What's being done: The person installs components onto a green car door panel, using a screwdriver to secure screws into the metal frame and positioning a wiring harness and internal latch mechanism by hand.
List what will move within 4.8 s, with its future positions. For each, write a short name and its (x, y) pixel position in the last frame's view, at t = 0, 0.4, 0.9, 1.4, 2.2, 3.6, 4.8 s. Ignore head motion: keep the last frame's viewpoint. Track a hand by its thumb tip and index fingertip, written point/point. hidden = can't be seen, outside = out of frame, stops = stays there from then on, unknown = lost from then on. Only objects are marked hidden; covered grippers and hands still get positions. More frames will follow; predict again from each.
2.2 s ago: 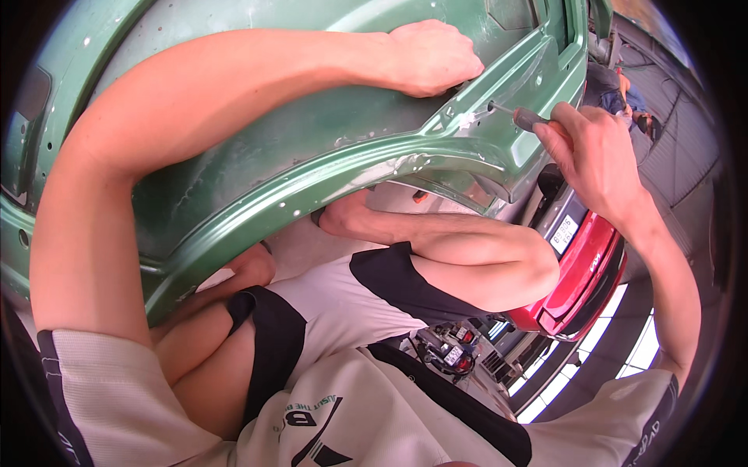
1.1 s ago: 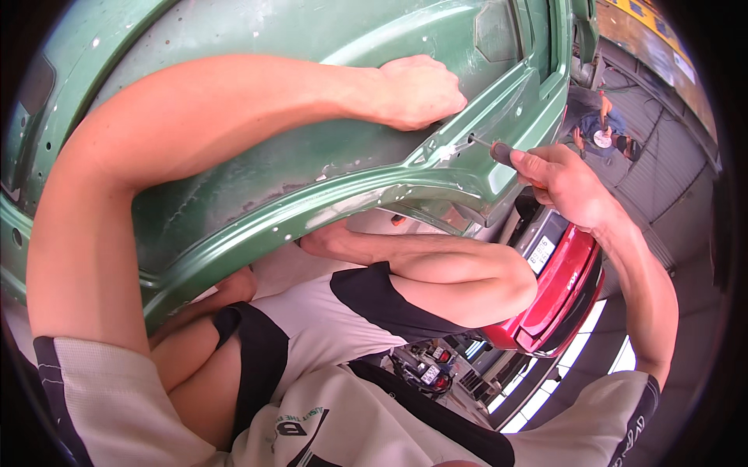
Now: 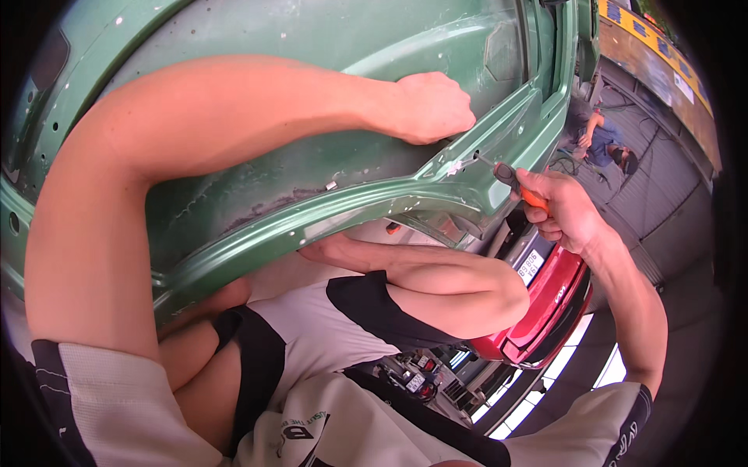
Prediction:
orange and grey screwdriver: (508, 175) (509, 180) (513, 178) (516, 176) (512, 176) (526, 189) (588, 240)
left hand: (448, 131)/(448, 126) (441, 121)/(447, 121) (445, 124)/(452, 124) (445, 124)/(451, 124) (486, 91)/(502, 101) (470, 65)/(469, 59) (419, 78)/(430, 72)
right hand: (517, 180)/(524, 197) (520, 202)/(528, 180) (521, 192)/(527, 197) (525, 165)/(518, 191) (520, 169)/(519, 191) (552, 194)/(529, 208) (597, 233)/(604, 214)

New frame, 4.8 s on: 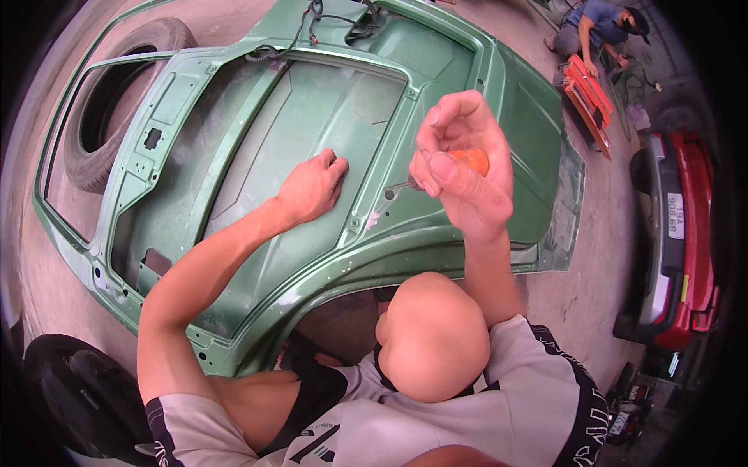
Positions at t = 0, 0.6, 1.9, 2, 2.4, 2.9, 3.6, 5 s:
orange and grey screwdriver: (450, 167) (482, 101) (563, 154) (554, 119) (528, 60) (523, 65) (533, 77) (531, 72)
dark rubber washer: hidden hidden hidden hidden (454, 72) (456, 86) (455, 97) hidden
left hand: (336, 181)/(339, 171) (310, 174)/(313, 164) (446, 129)/(451, 117) (440, 119)/(445, 107) (451, 73)/(456, 69) (450, 91)/(456, 83) (448, 99)/(455, 92) (444, 101)/(452, 91)
right hand: (433, 153)/(438, 124) (512, 70)/(506, 76) (598, 133)/(582, 129) (589, 117)/(570, 110) (563, 74)/(541, 66) (565, 85)/(536, 66) (565, 87)/(541, 76) (559, 87)/(535, 72)

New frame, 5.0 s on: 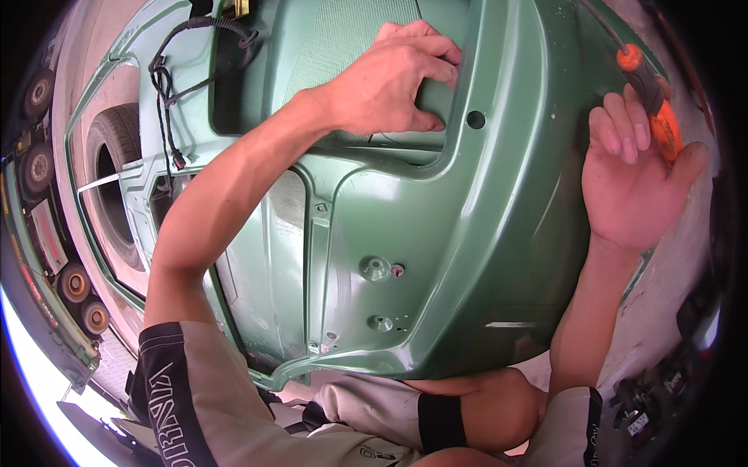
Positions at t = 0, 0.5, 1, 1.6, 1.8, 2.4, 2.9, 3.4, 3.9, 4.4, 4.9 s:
orange and grey screwdriver: (632, 63) (638, 70) (615, 73) (633, 91) (637, 93) (633, 126) (621, 148) (609, 183) (553, 180) (559, 176) (556, 141)
small metal washer: (397, 271) hidden hidden (451, 67) (442, 86) (458, 95) (461, 89) hidden hidden hidden hidden
left hand: (432, 123)/(448, 91) (397, 285)/(410, 262) (421, 117)/(406, 107) (454, 75)/(445, 67) (441, 94)/(448, 84) (450, 104)/(450, 83) (452, 100)/(447, 87) (458, 99)/(457, 48) (451, 109)/(449, 58) (446, 107)/(448, 57) (445, 112)/(448, 59)
right hand: (694, 144)/(643, 71) (691, 138)/(659, 94) (707, 155)/(643, 71) (708, 166)/(643, 76) (706, 160)/(646, 78) (712, 180)/(669, 109) (714, 226)/(665, 136) (705, 295)/(654, 163) (569, 273)/(582, 164) (591, 269)/(585, 157) (616, 171)/(598, 104)

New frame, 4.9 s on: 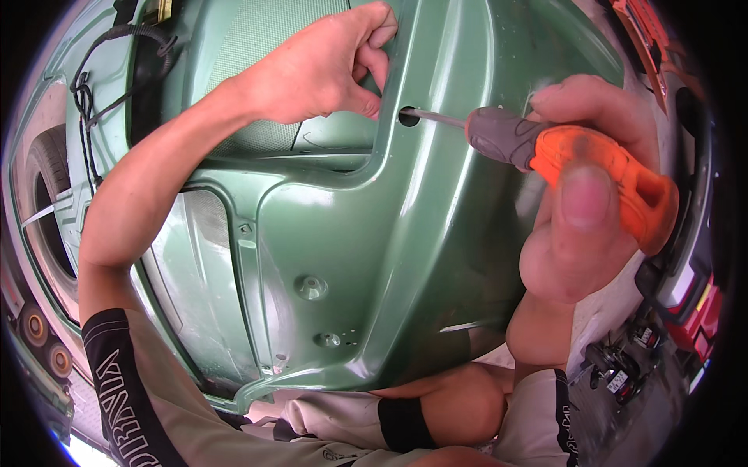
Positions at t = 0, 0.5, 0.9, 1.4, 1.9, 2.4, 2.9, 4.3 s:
orange and grey screwdriver: (505, 137) (482, 144) (482, 142) (527, 120) (548, 101) (528, 99) (521, 99) (529, 105)
small metal washer: hidden hidden hidden (397, 110) (371, 121) (364, 123) (365, 124) (408, 113)
left hand: (370, 108)/(373, 49) (369, 103)/(370, 49) (368, 88)/(367, 52) (418, 51)/(414, 80) (387, 58)/(368, 87) (373, 68)/(371, 89) (352, 79)/(379, 79) (391, 81)/(410, 55)
right hand: (586, 172)/(554, 91) (490, 196)/(516, 119) (504, 193)/(530, 115) (590, 126)/(584, 67) (601, 77)/(587, 44) (584, 70)/(561, 49) (561, 73)/(559, 41) unknown

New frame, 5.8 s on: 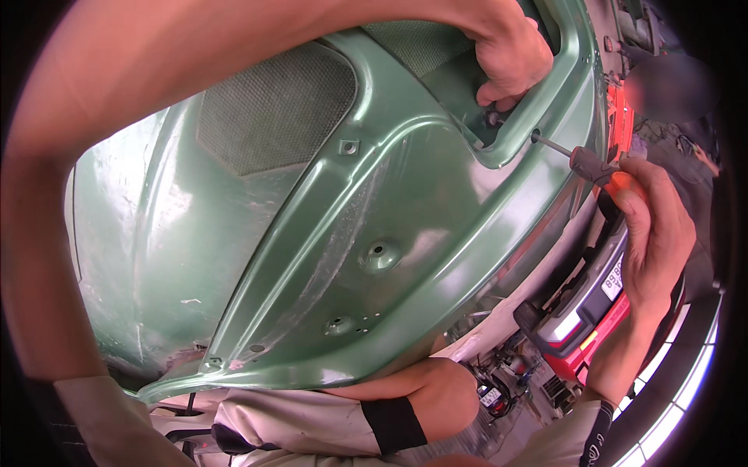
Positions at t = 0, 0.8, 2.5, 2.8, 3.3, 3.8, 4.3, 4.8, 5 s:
left hand: (486, 103)/(495, 96) (538, 17)/(546, 31) (538, 18)/(538, 11) (546, 20)/(546, 17) (535, 21)/(537, 18) (525, 14)/(525, 14) stops
right hand: (609, 197)/(632, 171) (620, 190)/(630, 179) (609, 203)/(636, 162) (630, 154)/(624, 196) (613, 182)/(623, 188) (610, 183)/(625, 205) (605, 196)/(636, 180) (610, 181)/(640, 192) (607, 179)/(626, 193)

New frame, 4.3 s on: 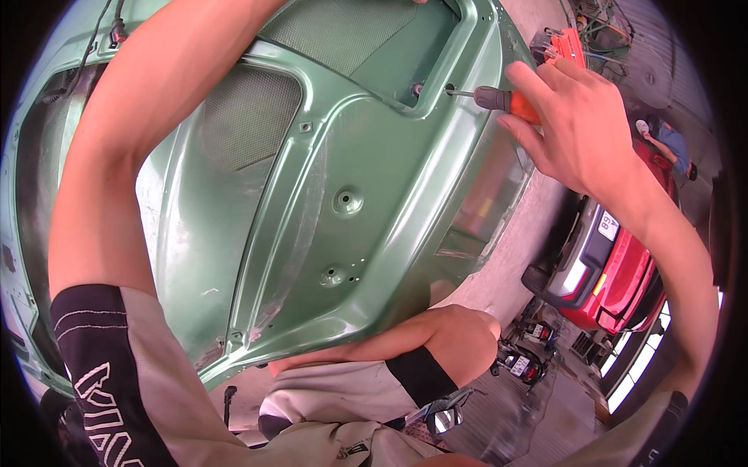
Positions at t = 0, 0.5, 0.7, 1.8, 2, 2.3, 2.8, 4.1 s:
right hand: (510, 111)/(530, 87) (502, 96)/(543, 96) (510, 98)/(540, 106) (524, 117)/(541, 95) (517, 108)/(532, 89) (515, 109)/(528, 91) (500, 95)/(529, 93) (542, 65)/(529, 98)

